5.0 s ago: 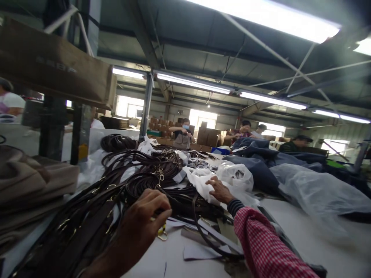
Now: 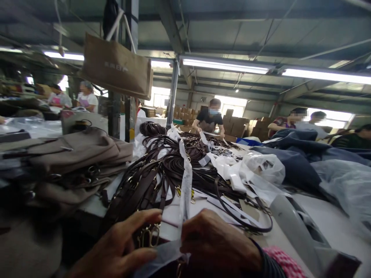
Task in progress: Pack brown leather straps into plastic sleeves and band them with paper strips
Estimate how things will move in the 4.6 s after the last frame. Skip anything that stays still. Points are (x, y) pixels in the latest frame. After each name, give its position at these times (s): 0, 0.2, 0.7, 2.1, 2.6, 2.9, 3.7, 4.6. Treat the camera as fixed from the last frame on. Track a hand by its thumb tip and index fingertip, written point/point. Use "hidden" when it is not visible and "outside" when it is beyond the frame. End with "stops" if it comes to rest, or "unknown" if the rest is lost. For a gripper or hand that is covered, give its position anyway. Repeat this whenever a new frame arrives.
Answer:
long translucent plastic sleeve: (163, 256) (168, 221) (171, 224) (188, 204) (193, 198) (196, 194) (184, 212) (172, 192)
brown leather strap with gold clasps: hidden hidden hidden hidden hidden hidden (205, 174) (205, 134)
left hand: (157, 251)/(162, 215) (172, 232)/(169, 232) (183, 212)/(183, 210) (195, 193)/(193, 201) unknown
right hand: (187, 250)/(189, 255) (185, 223)/(189, 223) (196, 196)/(198, 200) (200, 183)/(198, 184) (205, 175)/(203, 182) (201, 184)/(201, 188) (204, 175)/(202, 179) (203, 132)/(206, 133)

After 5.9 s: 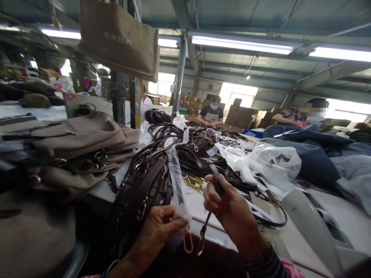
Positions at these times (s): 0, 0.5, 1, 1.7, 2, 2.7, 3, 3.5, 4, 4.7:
long translucent plastic sleeve: (180, 217) (178, 230) (178, 230) (178, 228) (177, 233) (174, 232) (174, 230) (178, 215) (179, 213) (185, 212)
brown leather strap with gold clasps: (214, 185) (217, 159) (212, 160) (201, 177) (198, 182) (204, 180) (204, 187) (209, 166) (202, 167) (208, 169)
left hand: (189, 219)/(185, 226) (188, 219)/(180, 226) (188, 219)/(176, 227) (190, 205)/(187, 219) (191, 204)/(192, 218) (196, 196)/(198, 206) (200, 199)/(201, 210) (201, 167)/(207, 183) (209, 153)/(206, 174) (207, 183)/(204, 178)
right hand: (218, 175)/(206, 181) (229, 138)/(219, 140) (223, 136)/(214, 140) (211, 150)/(202, 154) (203, 166)/(193, 164) (200, 192)/(196, 184) (209, 166)/(195, 173) (221, 142)/(196, 148) (214, 150)/(192, 145) (222, 137)/(210, 141)

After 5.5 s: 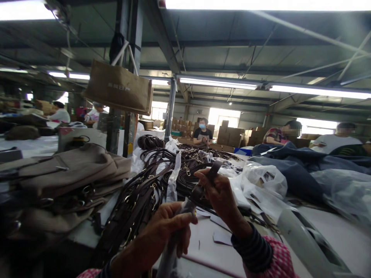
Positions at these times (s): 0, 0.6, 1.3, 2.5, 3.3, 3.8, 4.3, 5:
long translucent plastic sleeve: (173, 245) (170, 229) (188, 194) (165, 206) (154, 198) (166, 200) (171, 203) (155, 189)
brown leather strap with gold clasps: (198, 192) (196, 179) (198, 143) (191, 146) (166, 164) (182, 142) (187, 139) (174, 108)
left hand: (193, 213)/(193, 224) (207, 188)/(200, 193) (205, 144)/(199, 138) (180, 152)/(180, 167) (179, 150)/(174, 156) (187, 139)/(185, 144) (195, 131)/(189, 140) unknown
right hand: (197, 174)/(196, 178) (200, 154)/(189, 165) (200, 113)/(193, 131) (211, 129)/(205, 131) (178, 140)/(162, 144) (201, 118)/(186, 126) (196, 121)/(187, 129) (187, 87)/(186, 99)

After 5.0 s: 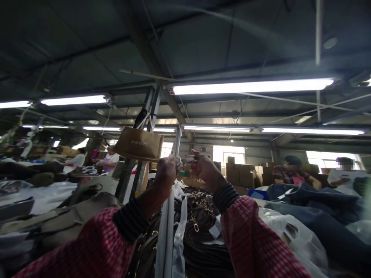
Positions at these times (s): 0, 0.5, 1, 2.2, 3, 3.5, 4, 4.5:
long translucent plastic sleeve: (165, 247) (156, 236) hidden (238, 263) (227, 275) outside outside outside
brown leather strap with gold clasps: (181, 163) (181, 165) (195, 149) (181, 227) (182, 228) (190, 235) (186, 234) (191, 269)
right hand: (190, 147)/(190, 156) (204, 128)/(199, 138) (202, 116)/(195, 130) (215, 216)/(225, 225) (213, 233)/(209, 231) (181, 267)/outside outside outside

